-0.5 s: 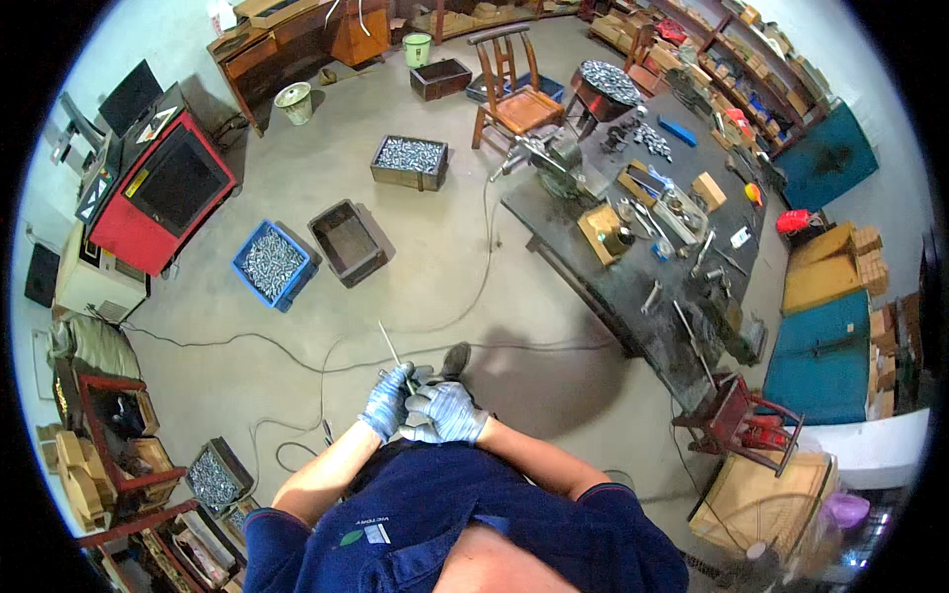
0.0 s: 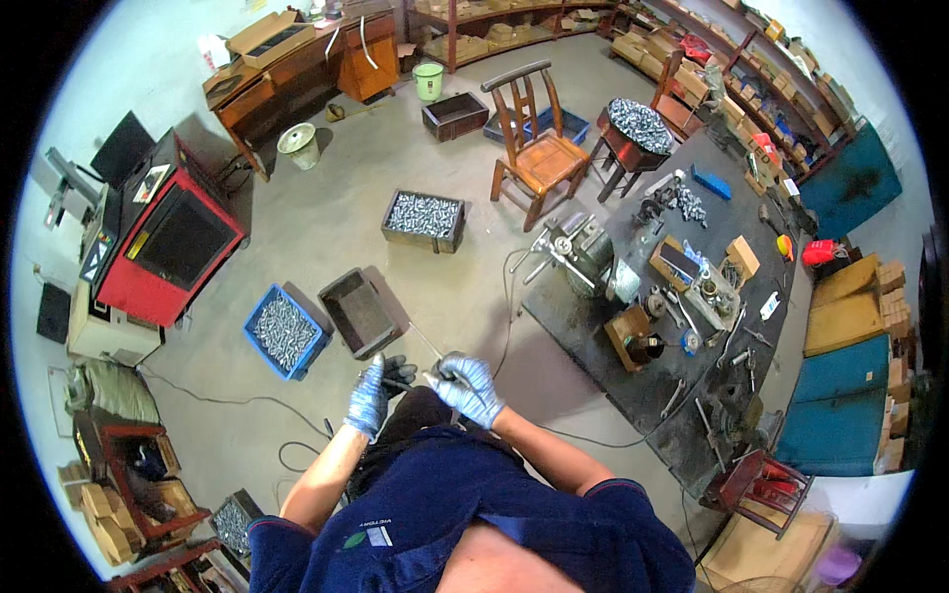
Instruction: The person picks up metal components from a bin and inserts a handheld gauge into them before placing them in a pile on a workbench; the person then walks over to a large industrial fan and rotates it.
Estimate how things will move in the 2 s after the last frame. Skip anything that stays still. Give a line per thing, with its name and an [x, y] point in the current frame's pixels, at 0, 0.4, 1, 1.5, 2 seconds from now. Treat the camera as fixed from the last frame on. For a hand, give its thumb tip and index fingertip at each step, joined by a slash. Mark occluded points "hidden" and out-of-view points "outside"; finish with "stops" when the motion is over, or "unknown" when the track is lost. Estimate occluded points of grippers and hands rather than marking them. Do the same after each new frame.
handheld gauge with metal probe and cable: [442, 365] [428, 241] [457, 175] [529, 149] [593, 165]
left hand: [380, 355]/[406, 360] [408, 230]/[432, 241] [463, 161]/[471, 178] [541, 134]/[540, 142] [607, 161]/[605, 169]
right hand: [427, 377]/[435, 377] [408, 250]/[420, 245] [447, 177]/[455, 177] [523, 158]/[522, 161] [591, 168]/[588, 170]

